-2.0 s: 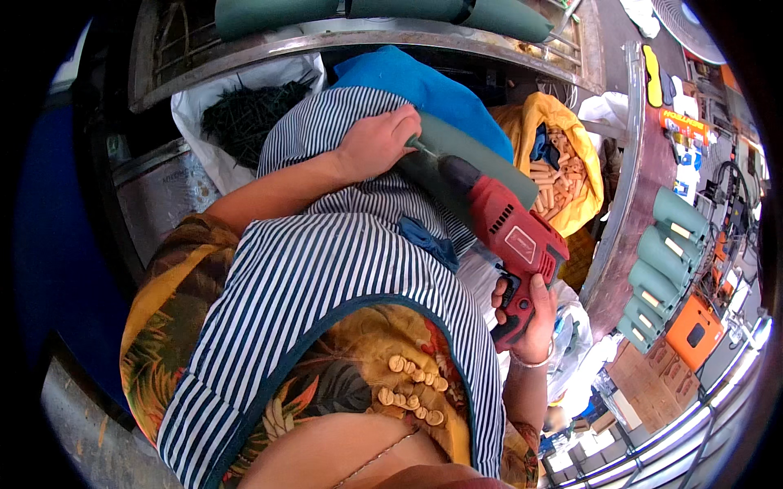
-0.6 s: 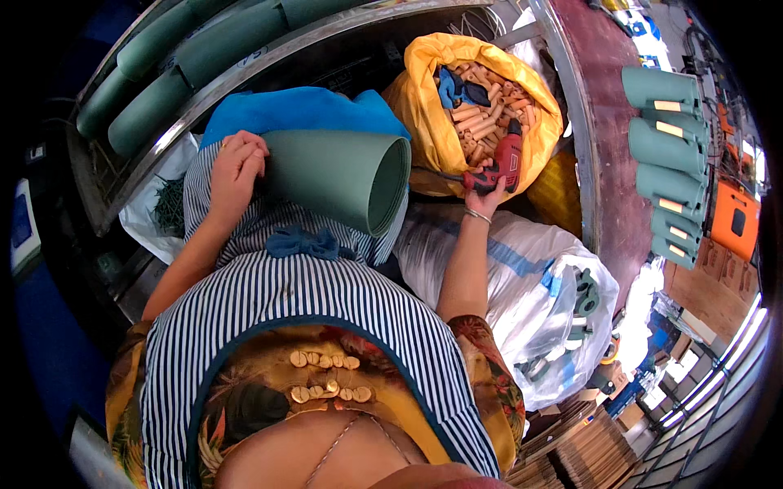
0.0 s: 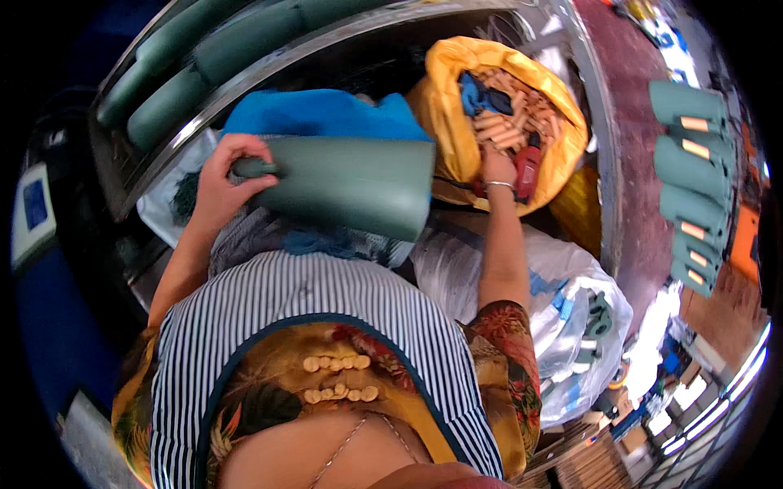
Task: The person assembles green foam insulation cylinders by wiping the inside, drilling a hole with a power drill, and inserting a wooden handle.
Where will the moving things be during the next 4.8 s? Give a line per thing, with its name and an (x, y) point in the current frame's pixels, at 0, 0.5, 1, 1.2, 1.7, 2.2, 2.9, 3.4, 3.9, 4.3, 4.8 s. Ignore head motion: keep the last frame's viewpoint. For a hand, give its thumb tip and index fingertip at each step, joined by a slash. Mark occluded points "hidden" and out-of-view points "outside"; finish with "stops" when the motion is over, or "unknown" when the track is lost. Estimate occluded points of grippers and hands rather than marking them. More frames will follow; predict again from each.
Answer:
green cylindrical jug body: (349, 183) (350, 201) (371, 213) (351, 204) (357, 181) (376, 122) (336, 94) (329, 89) (334, 76) (411, 98) (383, 156)
wooden handle: hidden (345, 188) (300, 222) (311, 184) (306, 133) (311, 159) (290, 148) (284, 142) (274, 140) (294, 69) (322, 124)
green and white spout collar: hidden hidden hidden hidden hidden (461, 212) (441, 151) (426, 144) (438, 151) hidden hidden
left hand: (270, 180)/(261, 147) (300, 212)/(296, 180) (305, 226)/(295, 191) (288, 202)/(287, 171) (295, 154)/(299, 132) (336, 160)/(360, 164) (321, 147)/(343, 141) (315, 140)/(343, 136) (314, 150)/(328, 147) (295, 106)/(298, 74) (297, 143)/(302, 119)
right hand: (491, 155)/(487, 147) (380, 189)/(371, 171) (317, 229)/(315, 212) (379, 205)/(419, 167) (528, 352)/(541, 350) (426, 205)/(519, 201) (401, 181)/(494, 150) (432, 180)/(423, 124) (390, 184)/(467, 151) (489, 300)/(509, 280) (466, 443)/(468, 450)

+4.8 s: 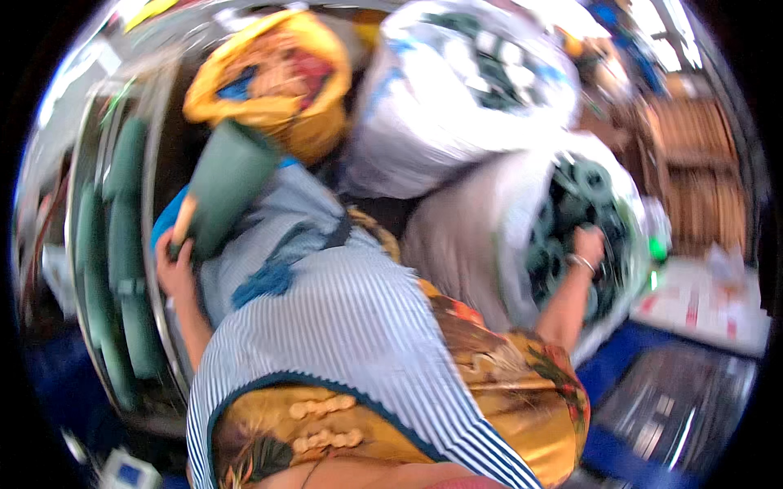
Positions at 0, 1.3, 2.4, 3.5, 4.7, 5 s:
green cylindrical jug body: (229, 183) (158, 208) (191, 246) (199, 176) outside outside
wooden handle: (185, 218) (114, 214) (141, 254) hidden hidden hidden
green round base ring: hidden (220, 92) (229, 153) hidden hidden hidden
left hand: (188, 243)/(174, 231) (117, 255)/(113, 252) (140, 284)/(141, 271) (228, 138)/(218, 117) (299, 394)/(299, 397) (284, 376)/(283, 379)
right hand: (582, 231)/(593, 233) (231, 113)/(218, 94) (233, 74)/(194, 71) (257, 161)/(248, 151) outside (246, 35)/(231, 30)

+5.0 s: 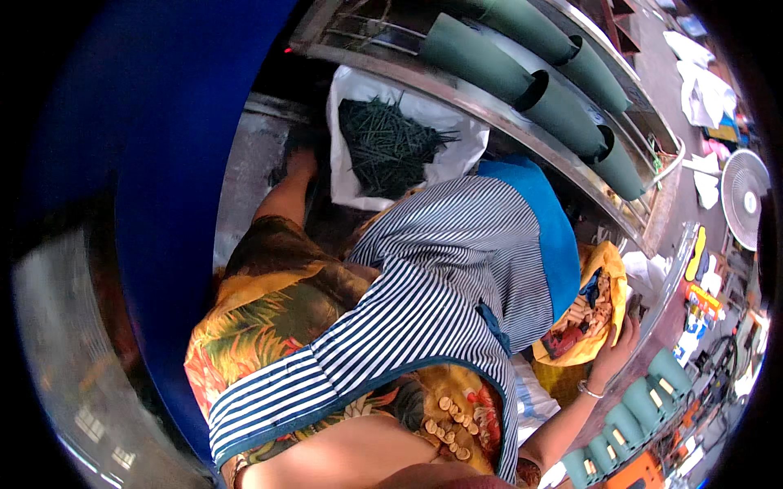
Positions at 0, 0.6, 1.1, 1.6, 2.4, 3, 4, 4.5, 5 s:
green cylindrical jug body: (301, 144) (274, 188) (340, 154) (403, 183) (400, 125) (339, 45) (371, 62) (362, 58) (323, 46)
green cylindrical jug body: (475, 57) (475, 57) (475, 57) (475, 57) (475, 57) (475, 57) (475, 57) (471, 96) (433, 79)
green cylindrical jug body: (563, 116) (563, 116) (563, 116) (563, 116) (563, 116) (563, 116) (563, 116) (564, 143) (537, 131)
green cylindrical jug body: (618, 165) (618, 165) (618, 165) (618, 165) (618, 165) (618, 165) (618, 165) (633, 193) (623, 188)
left hand: (309, 160)/(305, 156) (279, 193)/(276, 194) (277, 147)/(290, 144) (381, 137)/(392, 143) (317, 99)/(335, 94) (278, 62)/(278, 62) (329, 44)/(319, 41) (320, 38)/(307, 37) (281, 30)/(262, 29)
right hand: (618, 327)/(630, 317) (567, 279)/(575, 258) (384, 234)/(388, 187) (394, 237)/(399, 200) (487, 208)/(538, 168) (507, 272)/(523, 258) (495, 274)/(512, 259) (516, 298)/(536, 284) (518, 318)/(529, 309)

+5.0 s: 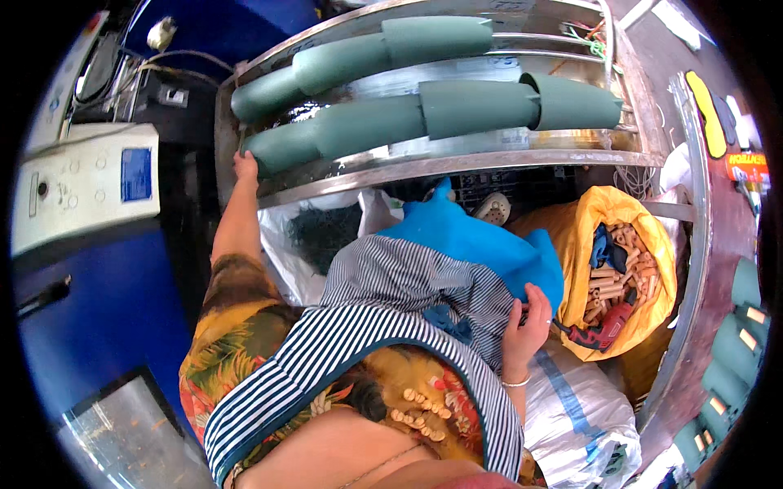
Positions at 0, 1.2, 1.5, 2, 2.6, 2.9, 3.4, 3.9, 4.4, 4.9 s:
green cylindrical jug body: (281, 147) (274, 170) stops
green cylindrical jug body: (437, 39) (617, 97) (614, 173) (625, 176) (577, 170) (560, 184) (625, 312) (571, 250) (514, 327) (566, 366)
blue and dark cloth: (607, 249) (607, 249) (607, 249) (607, 249) (604, 246) (636, 251) (553, 245) (502, 287) (598, 306) (605, 261)
green cylindrical jug body: (369, 123) (360, 137) stops
green cylindrical jug body: (573, 104) (652, 163) stops
left hand: (248, 152)/(236, 156) (558, 1)/outside (584, 117)/(606, 98) (631, 144)/(634, 90) (578, 116)/(562, 78) (537, 112)/(533, 81) (506, 181)/(501, 155) (447, 170)/(436, 155) (396, 172)/(408, 179) (443, 260)/(443, 249)
right hand: (520, 301)/(529, 287) (539, 312)/(544, 307) (581, 294)/(589, 289) (606, 235)/(609, 237) (601, 232)/(608, 232) (648, 219)/(643, 221) (518, 197)/(553, 156) (558, 223)/(518, 169) (610, 260)/(605, 207) (622, 252)/(616, 247)

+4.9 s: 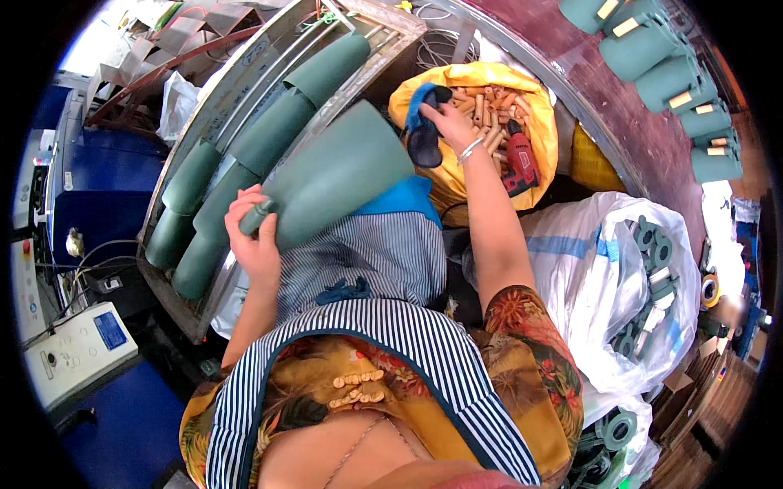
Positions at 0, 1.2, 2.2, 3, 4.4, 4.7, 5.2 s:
red power drill: (520, 159) (520, 163) (422, 253) (418, 251) (415, 254) (408, 253) (390, 256)
green cylindrical jug body: (336, 175) (373, 246) (361, 252) (359, 253) (362, 249) stops
left hand: (275, 216)/(261, 207) (320, 244)/(308, 235) (326, 247)/(311, 237) (327, 247)/(313, 238) (332, 251)/(316, 240) stops
right hand: (433, 107)/(431, 111) (558, 215)/(521, 204) (461, 281)/(444, 279) (460, 277)/(443, 283) (445, 277)/(437, 276) (439, 276)/(432, 276) (417, 279)/(417, 276)

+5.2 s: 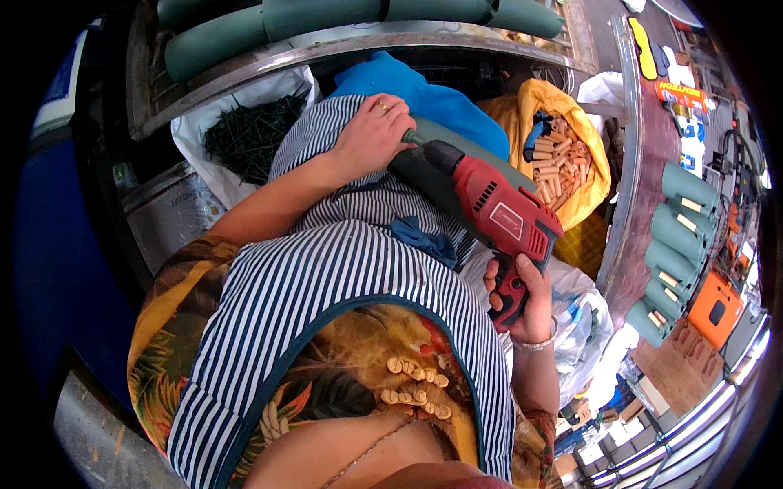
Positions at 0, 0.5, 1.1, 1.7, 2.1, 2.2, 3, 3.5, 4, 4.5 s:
red power drill: (502, 214) (534, 256) (546, 207) (550, 202) (553, 199) (553, 199) (553, 199) (553, 199) (553, 199) hidden
green and white spout collar: hidden hidden hidden hidden hidden hidden hidden hidden (538, 232) (555, 222)
green cylindrical jug body: (448, 169) (459, 175) (454, 175) (466, 180) (466, 187) (466, 188) (468, 194) (483, 171) (541, 172) (534, 143)
wooden handle: hidden hidden hidden hidden (486, 177) (467, 180) (438, 157) (467, 116) (491, 154) (479, 144)
green and white spout collar: hidden hidden hidden hidden hidden hidden hidden (569, 360) (538, 232) (555, 222)
left hand: (410, 145)/(411, 125) (405, 137)/(407, 119) (405, 136)/(408, 118) (417, 141)/(427, 125) (428, 156)/(433, 142) (429, 159)/(433, 144) (424, 160)/(440, 142) (449, 136)/(446, 132) (507, 177)/(506, 189) (512, 179)/(511, 180)
right hand: (526, 256)/(505, 244) (548, 305)/(527, 281) (539, 217)/(532, 207) (557, 182)/(558, 186) (488, 197)/(503, 184) (474, 198)/(487, 182) (545, 250)/(567, 247) (562, 369)/(559, 370) (559, 253)/(571, 246) (549, 243)/(569, 215)

